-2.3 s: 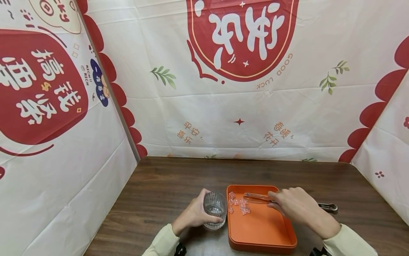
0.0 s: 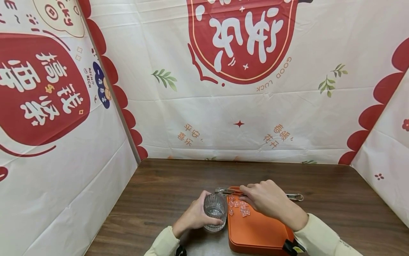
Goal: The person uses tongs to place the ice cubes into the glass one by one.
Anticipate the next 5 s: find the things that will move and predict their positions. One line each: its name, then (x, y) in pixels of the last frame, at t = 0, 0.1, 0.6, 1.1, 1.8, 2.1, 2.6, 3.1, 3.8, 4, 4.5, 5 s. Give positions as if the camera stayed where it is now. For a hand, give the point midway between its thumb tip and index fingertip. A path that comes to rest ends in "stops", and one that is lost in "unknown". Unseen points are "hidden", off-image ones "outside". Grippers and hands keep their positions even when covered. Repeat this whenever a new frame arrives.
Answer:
metal tongs: (258, 194) (257, 194) (256, 195) (257, 197) (261, 197) (266, 197) (272, 198) (278, 203) (279, 213) (279, 214) (276, 212) (276, 211)
clear ice cube: (220, 191) (219, 191) (218, 193) (217, 212) stops
right hand: (248, 197) (248, 197) (247, 198) (247, 200) (252, 201) (255, 201) (262, 201) (267, 205) (270, 218) (270, 219) (268, 217) (268, 216)

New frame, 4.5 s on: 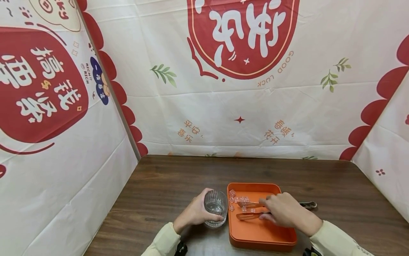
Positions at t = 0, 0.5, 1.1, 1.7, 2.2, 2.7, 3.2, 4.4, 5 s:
metal tongs: (277, 208) (276, 207) (277, 208) (277, 208) (277, 208) (277, 206) (278, 203) (283, 192) (278, 187)
clear ice cube: (246, 209) (244, 208) (244, 208) (244, 208) (243, 208) (243, 206) (243, 202) (243, 188) (237, 184)
right hand: (268, 213) (268, 212) (268, 212) (268, 212) (268, 212) (268, 211) (269, 209) (272, 195) (267, 191)

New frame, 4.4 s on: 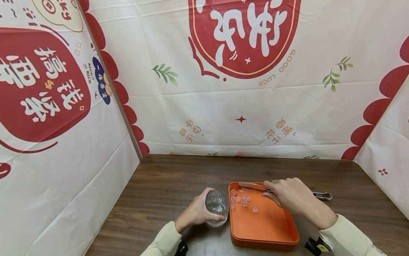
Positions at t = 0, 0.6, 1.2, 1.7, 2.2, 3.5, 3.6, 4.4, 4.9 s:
metal tongs: (284, 191) (280, 186) (267, 185) (261, 186) (258, 187) (266, 191) (268, 191) (286, 193) (289, 198)
clear ice cube: (244, 187) (238, 183) (227, 183) (221, 184) (221, 206) stops
right hand: (273, 194) (268, 190) (256, 189) (251, 190) (249, 192) (255, 196) (257, 195) (274, 194) (276, 200)

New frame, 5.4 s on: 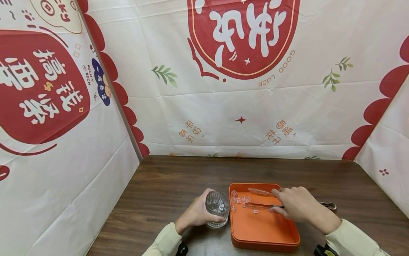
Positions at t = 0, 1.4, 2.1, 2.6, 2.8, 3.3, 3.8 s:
clear ice cube: (256, 210) (255, 208) (255, 207) (254, 205) (254, 203) (254, 202) (253, 199)

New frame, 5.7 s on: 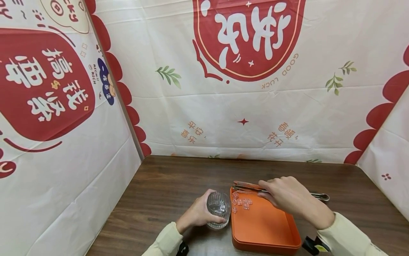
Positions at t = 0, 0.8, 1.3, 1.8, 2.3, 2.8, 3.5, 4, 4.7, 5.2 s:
metal tongs: (281, 192) (266, 191) (263, 192) (262, 193) (266, 193) (271, 194) (279, 196) (284, 200) (284, 210) (282, 208)
clear ice cube: (239, 187) (225, 188) (222, 189) (217, 208) (217, 208) (217, 208) hidden hidden hidden hidden
right hand: (268, 194) (256, 195) (253, 196) (253, 197) (256, 197) (259, 198) (266, 198) (271, 202) (272, 214) (271, 211)

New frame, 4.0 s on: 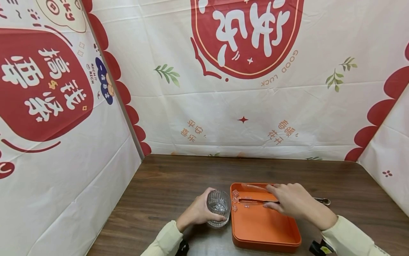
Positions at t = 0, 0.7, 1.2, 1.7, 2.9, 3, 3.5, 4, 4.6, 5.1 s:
metal tongs: (284, 198) (284, 208) (282, 206) (281, 205) (282, 206) (282, 206) (282, 206) (282, 207) (282, 204) (286, 196)
clear ice cube: (247, 205) (247, 205) (247, 205) (247, 205) (248, 203) (248, 203) (247, 204) (247, 203) (247, 201) (247, 190)
right hand: (271, 200) (272, 211) (271, 209) (271, 210) (273, 209) (273, 210) (273, 210) (272, 210) (273, 207) (274, 197)

